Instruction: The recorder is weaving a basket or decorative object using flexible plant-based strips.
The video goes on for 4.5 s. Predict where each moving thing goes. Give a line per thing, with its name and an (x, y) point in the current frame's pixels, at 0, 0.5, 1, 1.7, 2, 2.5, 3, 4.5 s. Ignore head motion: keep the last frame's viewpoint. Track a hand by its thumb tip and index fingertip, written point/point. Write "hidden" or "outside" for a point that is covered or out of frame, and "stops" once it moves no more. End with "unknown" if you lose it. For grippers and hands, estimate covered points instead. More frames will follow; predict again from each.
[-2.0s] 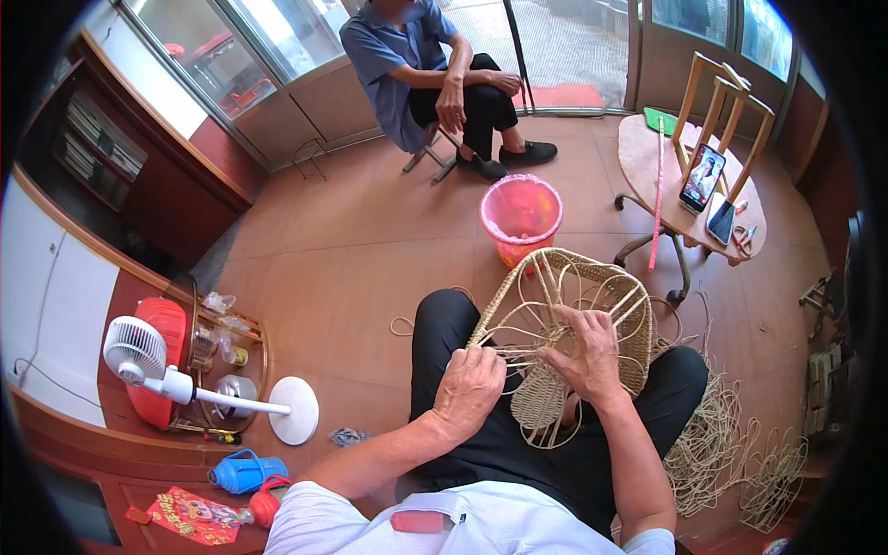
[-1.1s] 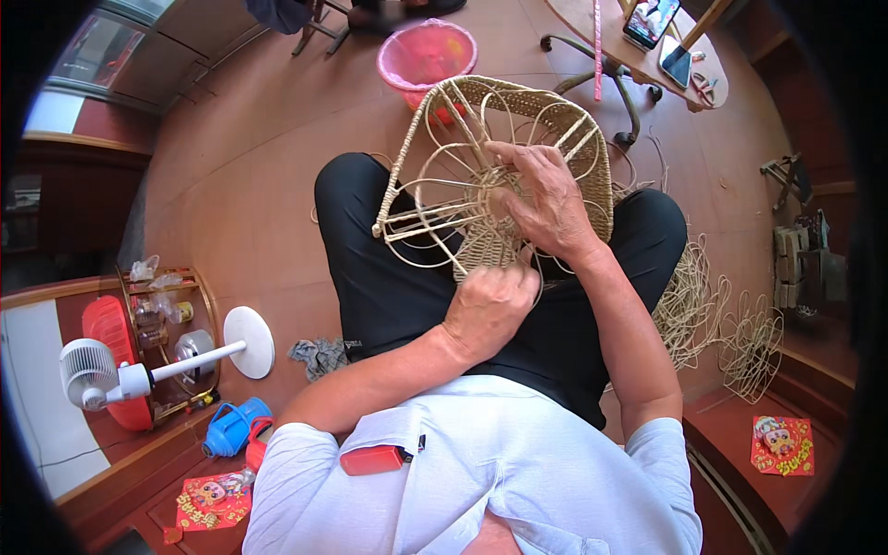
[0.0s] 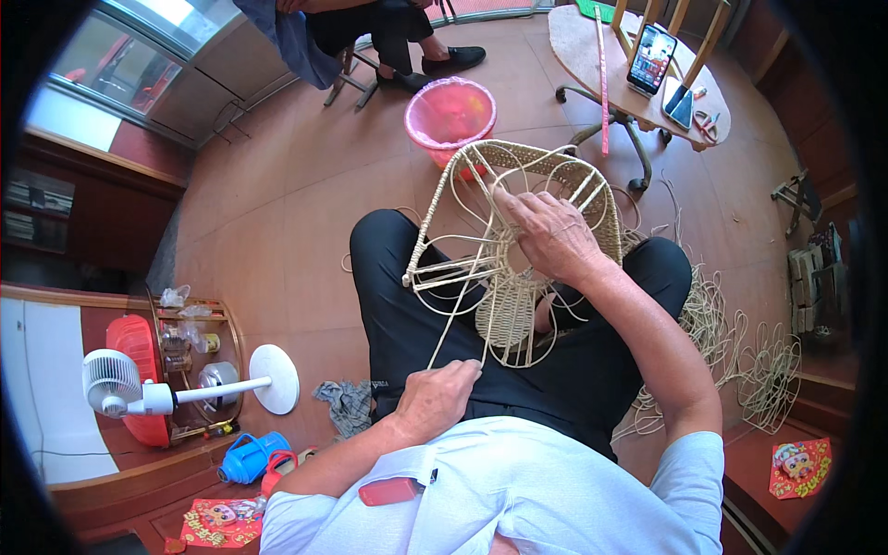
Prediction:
long beige weaving strand: (447, 333) (430, 314) (433, 297) (429, 284) (380, 305) (385, 302) (346, 313) (293, 326)
left hand: (475, 380)/(473, 368) (418, 355)/(406, 338) (419, 324)/(409, 333) (416, 291)/(390, 249) (346, 326)/(345, 303) (358, 309)/(344, 275) (300, 335)/(300, 324) (211, 357)/(205, 361)
right hand: (529, 230)/(498, 188) (522, 227)/(509, 194) (520, 233)/(516, 211) (521, 227)/(516, 208) (520, 228)/(514, 207) (511, 223)/(512, 208) (518, 232)/(513, 213) (516, 222)/(515, 206)

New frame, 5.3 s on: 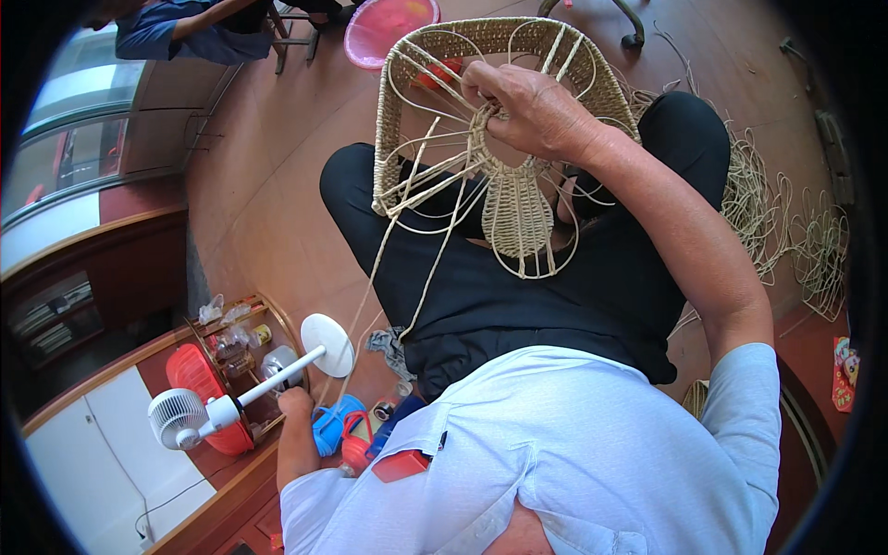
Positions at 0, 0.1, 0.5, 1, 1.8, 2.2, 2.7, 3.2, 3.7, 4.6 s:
woven wicker basket frame: (499, 142) (499, 142) (493, 139) (498, 138) (490, 132) (490, 130) (487, 130) (477, 87) (498, 109) (520, 128)
long beige weaving strand: (361, 308) (379, 321) (409, 224) (463, 224) (441, 304) (448, 302) (437, 322) (362, 98) (401, 32) (421, 98)
left hand: (301, 395)/(298, 397) (311, 373)/(311, 368) (406, 255)/(402, 236) (464, 272)/(455, 243) (546, 253)/(546, 248) (544, 253)/(548, 242) (534, 264)/(541, 246) (360, 147)/(361, 126) (373, 63)/(385, 42) (395, 99)/(408, 102)
right hand: (490, 108)/(482, 92) (490, 107)/(480, 91) (498, 111)/(484, 92) (498, 114)/(480, 92) (489, 146)/(459, 98) (494, 177)/(452, 131) (492, 171)/(479, 128) (483, 56)/(493, 33) (529, 91)/(530, 57) (565, 142)/(581, 91)

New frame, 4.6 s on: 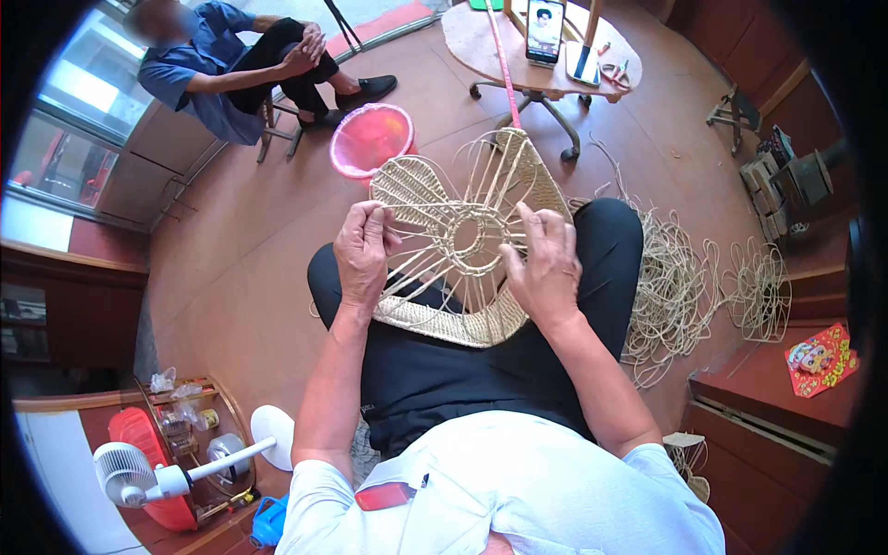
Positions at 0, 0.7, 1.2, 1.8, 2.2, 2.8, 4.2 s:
long beige weaving strand: (400, 211) (380, 166) (425, 146) (464, 180) (462, 190) (461, 194) (429, 257)
left hand: (379, 209)/(389, 213) (362, 176)/(359, 176) (401, 119)/(398, 116) (453, 174)/(442, 166) (451, 180)/(436, 170) (450, 202)/(452, 181) (413, 273)/(408, 273)
right hand: (509, 249)/(523, 207) (478, 242)/(466, 194) (480, 249)/(467, 200) (489, 254)/(476, 210) (487, 245)/(470, 200) (489, 247)/(471, 205) (458, 221)/(462, 195)

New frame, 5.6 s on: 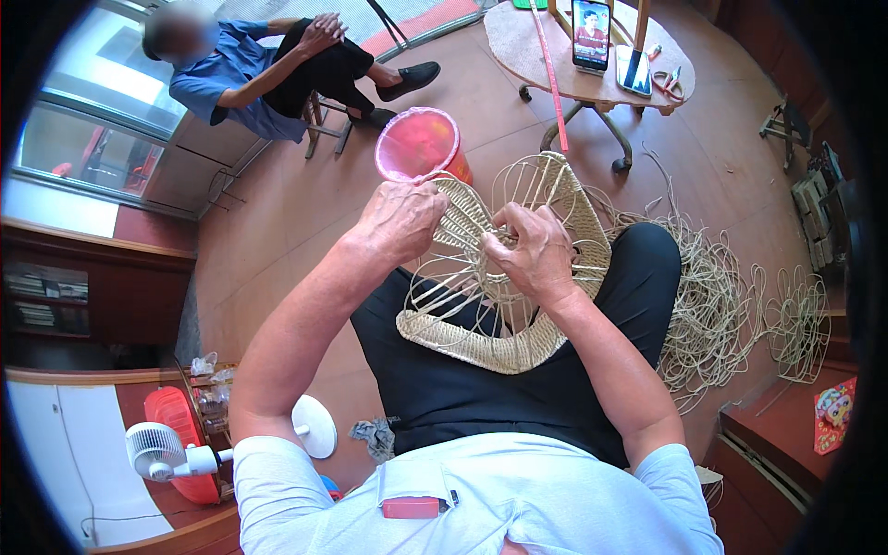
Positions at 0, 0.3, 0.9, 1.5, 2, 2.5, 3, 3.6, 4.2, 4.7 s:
long beige weaving strand: (452, 183) (448, 178) (444, 176) (452, 278) (455, 242) (460, 251) (424, 299) (346, 327) (382, 306) (377, 272)
left hand: (418, 215)/(429, 207) (424, 216)/(444, 206) (427, 209)/(441, 205) (454, 316)/(465, 298) (428, 255)/(436, 244) (446, 286)/(453, 272) (418, 348)/(433, 333) (293, 372)/(295, 371) (328, 367)/(315, 349) (338, 316)/(339, 301)
right hand: (491, 237)/(503, 228) (492, 237)/(503, 226) (489, 236)/(502, 224) (483, 252)/(493, 210) (478, 250)/(493, 212) (480, 249)/(493, 211) (462, 282)/(484, 221) (473, 277)/(495, 195) (481, 269)/(497, 189) (480, 268)/(502, 190)

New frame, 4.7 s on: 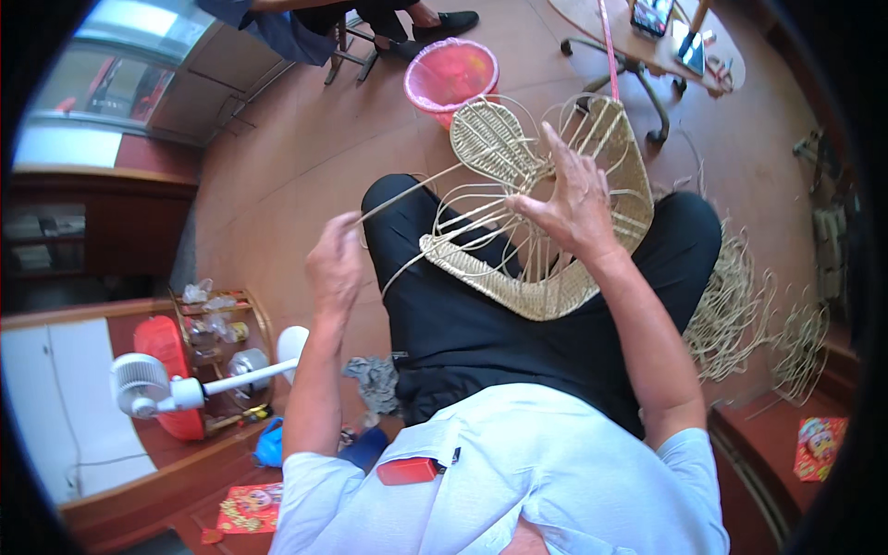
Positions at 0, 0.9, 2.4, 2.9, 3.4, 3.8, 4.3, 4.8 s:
woven wicker basket frame: (538, 208) (536, 204) (544, 208) (539, 202) (540, 160) (520, 183) (537, 206) (546, 194)
long beige weaving strand: (395, 197) (450, 180) (481, 221) (394, 250) (328, 237) (379, 149) (426, 139) (443, 127)
left hand: (349, 238)/(352, 222) (435, 192)/(435, 181) (470, 236)/(468, 230) (554, 290)/(551, 289) (472, 244)/(476, 236) (419, 178)/(418, 170) (454, 166)/(450, 161) (469, 160)/(464, 153)
right hand: (515, 202)/(549, 125) (519, 203)/(545, 121) (510, 202)/(540, 126) (546, 194)/(544, 134) (550, 146)/(559, 105) (543, 182)/(564, 155) (556, 227)/(582, 203) (573, 230)/(596, 199)

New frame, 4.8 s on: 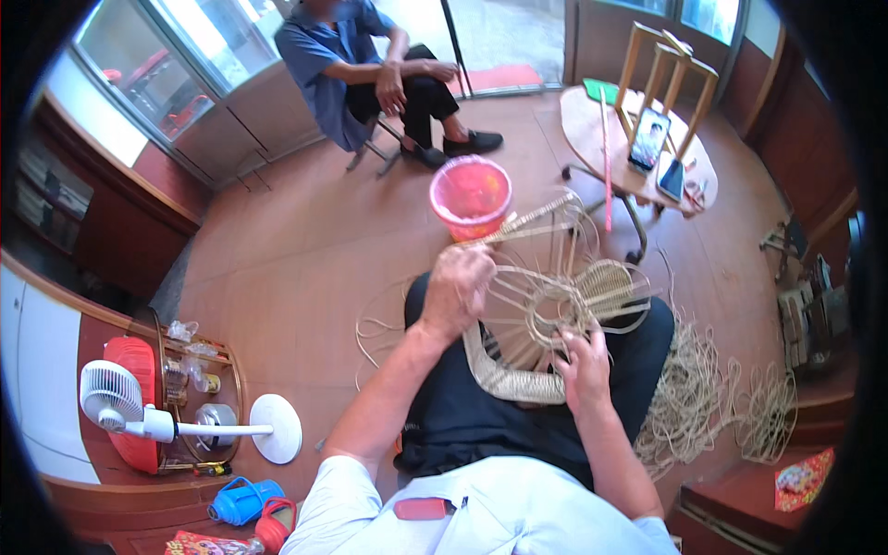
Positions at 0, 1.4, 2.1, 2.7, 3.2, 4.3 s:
long beige weaving strand: (479, 243) (492, 131) (526, 254) (424, 296) (493, 272) (472, 323)
left hand: (492, 272)/(489, 266) (462, 100)/(467, 84) (523, 261)/(515, 259) (371, 276)/(373, 269) (471, 278)/(478, 269) (509, 386)/(511, 381)
right hand: (566, 335)/(583, 310) (557, 310)/(553, 263) (555, 309)/(546, 271) (546, 307)/(534, 276) (545, 312)/(530, 282) (551, 306)/(540, 273)

